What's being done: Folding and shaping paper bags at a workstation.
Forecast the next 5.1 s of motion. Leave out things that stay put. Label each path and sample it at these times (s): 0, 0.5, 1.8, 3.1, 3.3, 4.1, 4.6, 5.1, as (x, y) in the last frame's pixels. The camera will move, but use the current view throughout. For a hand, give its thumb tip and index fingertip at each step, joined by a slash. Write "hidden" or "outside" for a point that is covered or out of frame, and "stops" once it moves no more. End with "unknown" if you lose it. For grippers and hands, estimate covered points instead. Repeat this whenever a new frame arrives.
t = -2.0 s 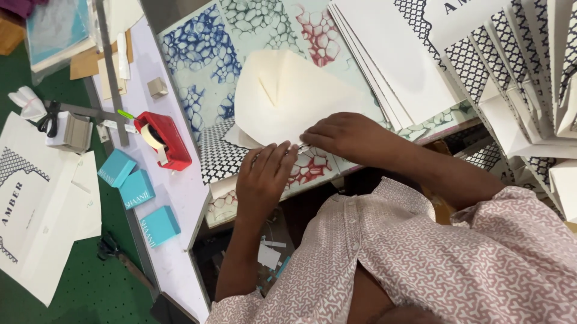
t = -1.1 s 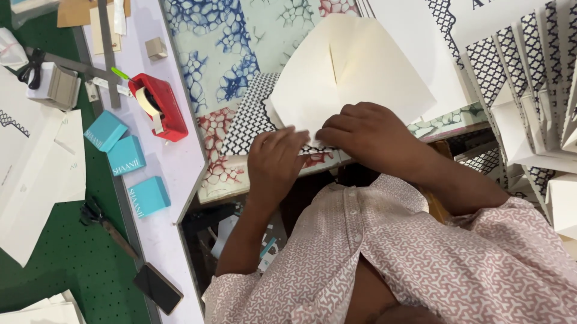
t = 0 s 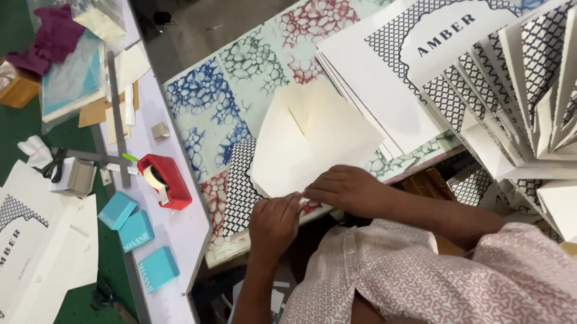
white AMBER paper bag with black lattice print: (299, 148) (302, 155) (308, 152) (319, 184) (323, 183) (325, 177) (324, 185) (319, 183)
left hand: (299, 203)/(297, 192) (306, 206)/(306, 192) (317, 181)/(307, 163) (298, 129)/(302, 125) (299, 126)/(300, 127) (316, 143)/(304, 122) (334, 152)/(322, 127) (331, 159)/(319, 132)
right hand: (329, 197)/(310, 187) (348, 192)/(335, 185) (316, 174)/(317, 157) (304, 130)/(309, 122) (310, 131)/(312, 120) (331, 131)/(330, 117) (334, 138)/(328, 121) (333, 143)/(336, 121)

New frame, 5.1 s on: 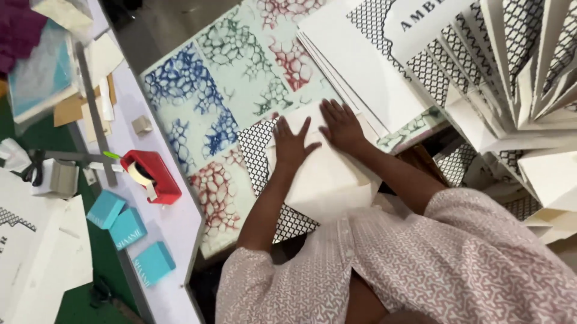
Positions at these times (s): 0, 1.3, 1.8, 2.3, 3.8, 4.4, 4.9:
white AMBER paper bag with black lattice print: (311, 169) (285, 161) (288, 144) (288, 143) (277, 179) (268, 177) (272, 162)
left hand: (321, 144)/(308, 117) (242, 136)/(238, 135) (281, 120)/(250, 121) (282, 116)/(255, 105) (287, 142)/(263, 131) (276, 137)/(244, 136) (272, 120)/(251, 96)
right hand: (324, 127)/(325, 105) (312, 166)/(315, 159) (313, 162)/(300, 144) (313, 159)/(302, 142) (251, 111)/(250, 115) (302, 177)/(293, 159) (302, 168)/(294, 145)

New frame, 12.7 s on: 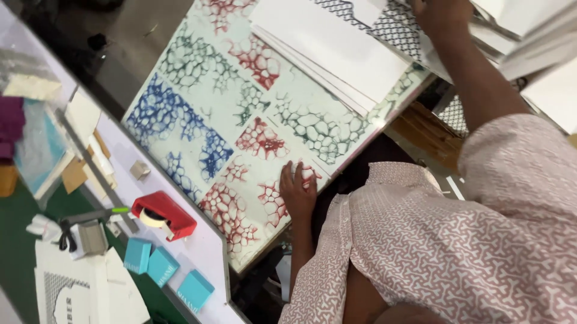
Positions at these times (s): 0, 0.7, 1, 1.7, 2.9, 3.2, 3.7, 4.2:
white AMBER paper bag with black lattice print: (343, 40) (343, 40) (343, 40) (349, 37) (267, 192) (280, 202) (262, 230) (196, 295)
left hand: (312, 176)/(299, 164) (318, 174)/(304, 161) (316, 173)/(303, 161) (317, 172)/(304, 160) (207, 170)/(206, 173) (278, 183)/(264, 171) (307, 280)/(280, 249) (287, 233)/(243, 222)
right hand: (413, 2)/outside (448, 6)/outside (416, 22)/outside (356, 54)/(353, 47) (355, 118)/(366, 74) (295, 161)/(300, 145) (298, 254)/(309, 220) (300, 224)/(306, 195)

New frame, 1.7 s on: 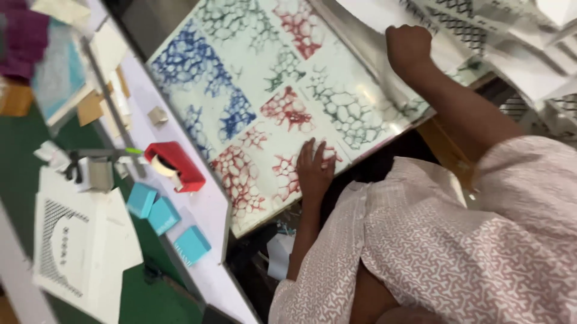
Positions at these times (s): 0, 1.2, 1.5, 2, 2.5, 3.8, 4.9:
white AMBER paper bag with black lattice print: (397, 22) (311, 143) (316, 161) (316, 168) (235, 223) (259, 148) (302, 186)
left hand: (331, 159)/(320, 143) (237, 122)/(234, 126) (305, 151)/(292, 136) (326, 246)/(304, 210) (310, 199)/(266, 179) (324, 217)/(303, 203) (233, 252)/(236, 239)
right hand: (395, 46)/(393, 38) (396, 99)/(419, 54) (322, 134)/(330, 120) (314, 223)/(331, 193) (329, 188)/(335, 166) (315, 224)/(323, 200) (352, 67)/(361, 67)

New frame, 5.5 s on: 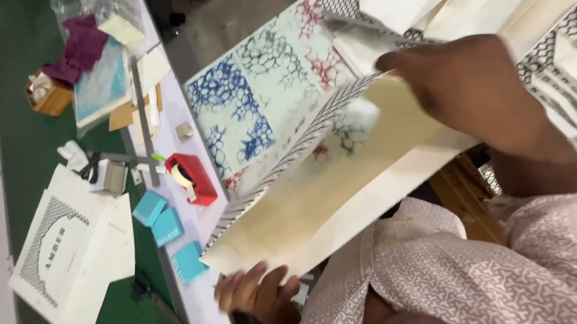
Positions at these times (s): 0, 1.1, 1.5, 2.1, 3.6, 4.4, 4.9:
white AMBER paper bag with black lattice print: (329, 176) (304, 149) (300, 152) (323, 177) (319, 153) (307, 148) (316, 139)
left hand: (304, 277)/(283, 268) (276, 241)/(260, 217) (278, 202)/(254, 197) (261, 166)/(235, 167) (273, 229)/(259, 222) (276, 206)/(264, 197) (298, 194)/(290, 184)
right hand: (398, 88)/(377, 73) (396, 168)/(375, 146) (353, 154)/(354, 132) (342, 123)/(349, 96) (415, 130)/(408, 135) (369, 138)/(373, 129) (376, 137)/(370, 116)

